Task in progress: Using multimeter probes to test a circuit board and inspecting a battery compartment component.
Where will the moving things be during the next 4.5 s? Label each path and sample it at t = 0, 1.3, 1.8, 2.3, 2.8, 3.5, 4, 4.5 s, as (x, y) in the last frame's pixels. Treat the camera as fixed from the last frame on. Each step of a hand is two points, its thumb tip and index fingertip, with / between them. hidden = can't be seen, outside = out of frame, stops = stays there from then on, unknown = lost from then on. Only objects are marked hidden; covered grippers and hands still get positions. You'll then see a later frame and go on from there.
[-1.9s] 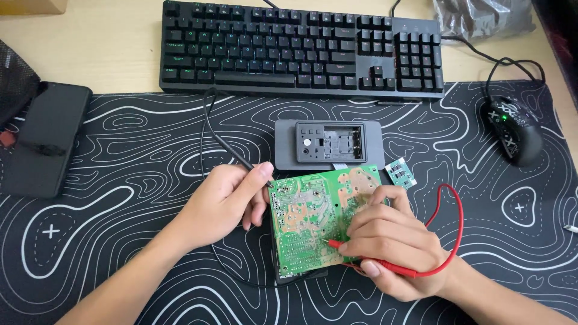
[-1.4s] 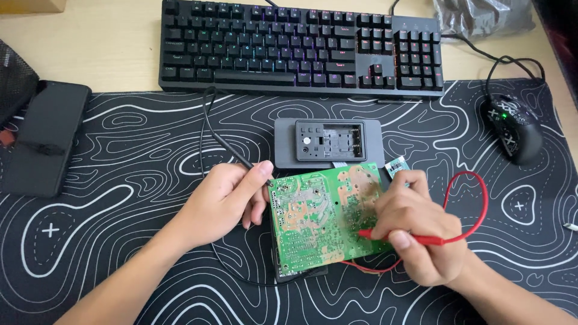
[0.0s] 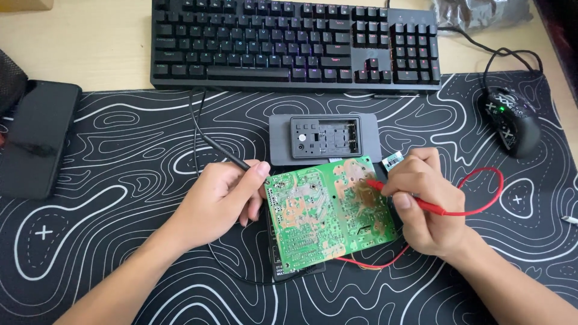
red multimeter probe: (405, 197) (376, 214) (373, 218) (376, 229) (387, 232) (404, 223) (415, 213) (414, 211)
right hand: (401, 193)/(387, 194) (372, 219)/(359, 208) (371, 224)/(357, 212) (375, 233)/(359, 227) (387, 228)/(371, 232) (404, 213)/(387, 224) (415, 200)/(398, 216) (412, 196)/(395, 214)

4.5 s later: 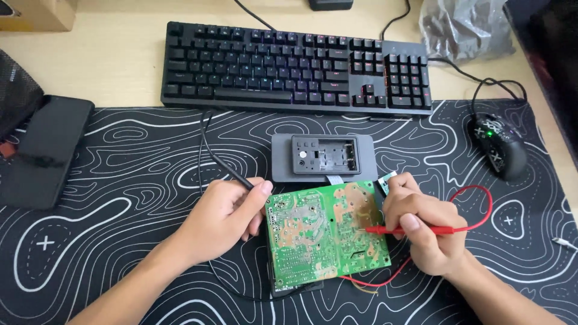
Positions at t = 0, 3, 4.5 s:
red multimeter probe: (408, 230) (417, 230) (392, 224)
black multimeter probe: (238, 178) (258, 170) (258, 170)
right hand: (406, 215)/(390, 233) (416, 216)/(394, 229) (384, 223)/(369, 217)

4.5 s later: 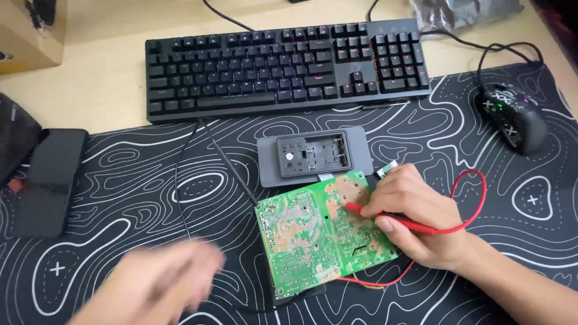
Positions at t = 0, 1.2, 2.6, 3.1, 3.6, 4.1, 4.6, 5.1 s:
red multimeter probe: (388, 218) (375, 228) (378, 248) (401, 224) (402, 222) (394, 223) (390, 229) (372, 237)
black multimeter probe: (237, 175) (226, 185) (222, 186) stops
left hand: (221, 243)/(234, 261) (258, 191)/(246, 240) (259, 186)/(255, 239) (260, 187)/(255, 241) (260, 185)/(257, 238) (259, 186)/(257, 234) (259, 187)/(261, 232) (257, 186)/(261, 228)
right hand: (380, 218)/(365, 213) (369, 234)/(352, 220) (385, 255)/(352, 243) (406, 218)/(379, 227) (408, 215)/(382, 224) (398, 222)/(375, 225) (393, 231)/(371, 229) (373, 246)/(353, 233)

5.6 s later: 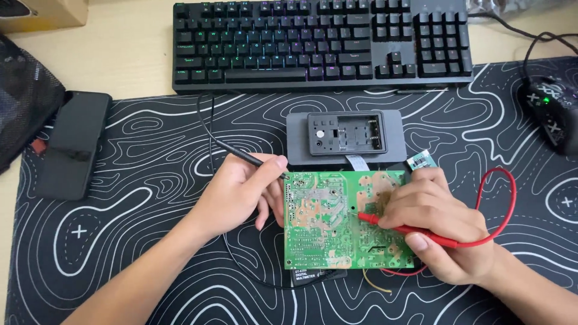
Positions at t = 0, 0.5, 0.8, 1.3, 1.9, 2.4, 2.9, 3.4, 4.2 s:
red multimeter probe: (406, 231) (408, 232) (408, 232) (404, 230) (402, 229) (397, 228) (395, 236) (392, 241) (389, 242)
right hand: (411, 234)/(384, 225) (412, 235)/(385, 228) (412, 235)/(383, 227) (407, 234)/(379, 224) (405, 233)/(377, 223) (389, 234)/(371, 216) (385, 237)/(369, 222) (384, 244)/(366, 229) (385, 246)/(364, 228)

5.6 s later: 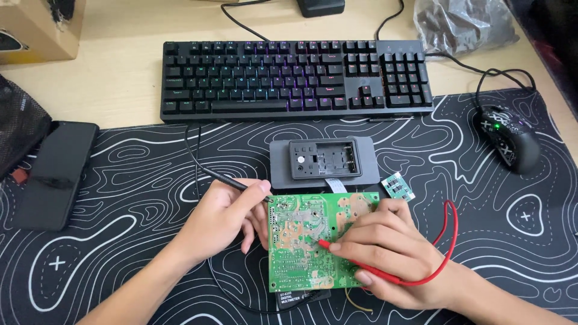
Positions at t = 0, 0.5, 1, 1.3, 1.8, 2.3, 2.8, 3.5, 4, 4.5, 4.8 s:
red multimeter probe: (359, 262) (356, 272) (359, 267) (363, 265) (369, 266) (374, 257) (366, 259) (378, 256) (373, 262) (368, 258) (366, 258)
right hand: (359, 274)/(333, 250) (364, 288)/(331, 262) (369, 280)/(334, 256) (371, 276)/(339, 256) (378, 274)/(345, 255) (384, 264)/(353, 248) (375, 268)/(346, 249) (387, 262)/(357, 248) (383, 269)/(351, 254) (375, 266)/(345, 248) (373, 269)/(343, 248)

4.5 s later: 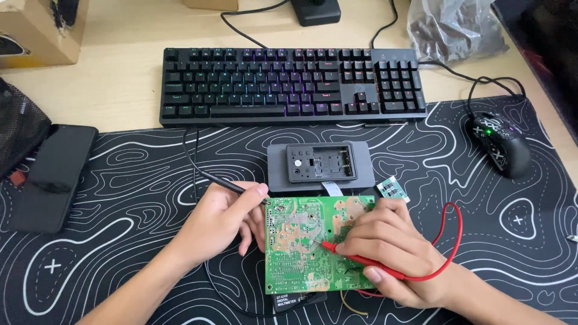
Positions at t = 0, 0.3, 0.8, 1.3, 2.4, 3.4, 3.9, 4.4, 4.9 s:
red multimeter probe: (363, 260) (362, 260) (363, 262) (363, 262) (363, 272) (360, 272) (371, 257) (378, 255) (378, 254)
right hand: (370, 268)/(341, 251) (369, 271)/(339, 251) (368, 274)/(344, 252) (357, 267)/(341, 251) (354, 276)/(336, 261) (352, 278)/(333, 263) (367, 260)/(349, 248) (373, 255)/(355, 247) (373, 255)/(355, 247)

